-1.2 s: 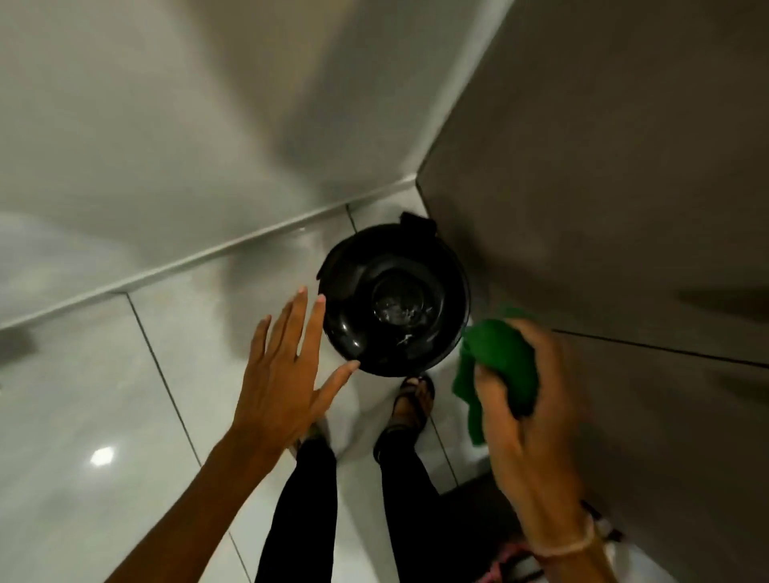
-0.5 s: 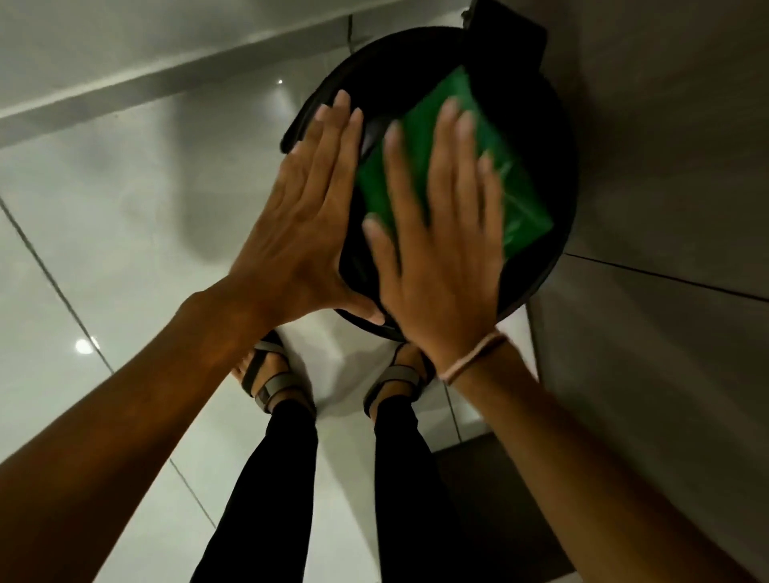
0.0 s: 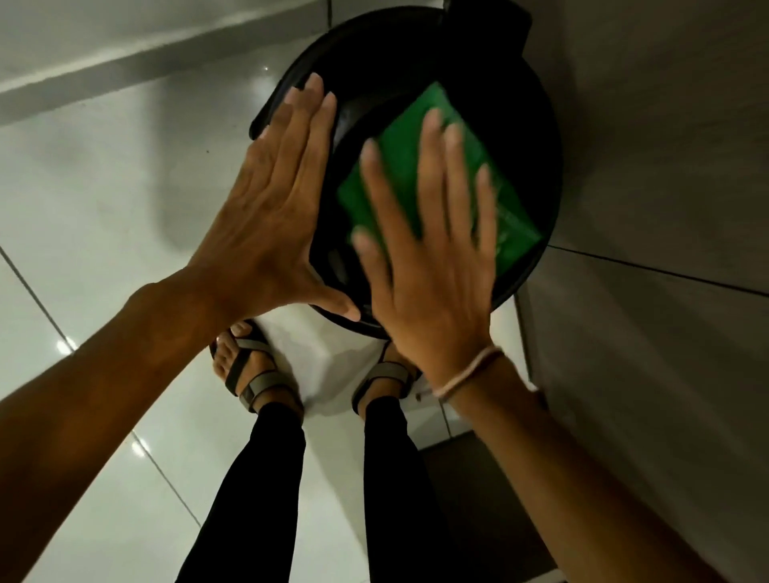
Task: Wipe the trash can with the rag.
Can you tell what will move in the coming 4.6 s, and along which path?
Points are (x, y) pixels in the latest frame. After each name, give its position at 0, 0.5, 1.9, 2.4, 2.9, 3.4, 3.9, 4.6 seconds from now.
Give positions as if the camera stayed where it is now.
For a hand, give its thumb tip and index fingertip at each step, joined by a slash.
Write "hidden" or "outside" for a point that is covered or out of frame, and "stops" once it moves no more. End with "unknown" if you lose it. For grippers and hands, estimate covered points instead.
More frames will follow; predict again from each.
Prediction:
green rag: (439, 190) (440, 239) (532, 100) (435, 262) (412, 251) (398, 79) (322, 181) (381, 299)
left hand: (382, 313)/(324, 108) (393, 311)/(337, 113) (395, 315)/(349, 107) (387, 302)/(352, 107) (466, 247)/(384, 211) (442, 68)/outside (352, 175)/(288, 116) (367, 293)/(339, 271)
right hand: (366, 221)/(386, 156) (381, 281)/(397, 213) (524, 115)/(546, 59) (402, 243)/(507, 252) (481, 125)/(486, 58) (487, 105)/(498, 49) (481, 103)/(507, 45) (471, 92)/(472, 70)

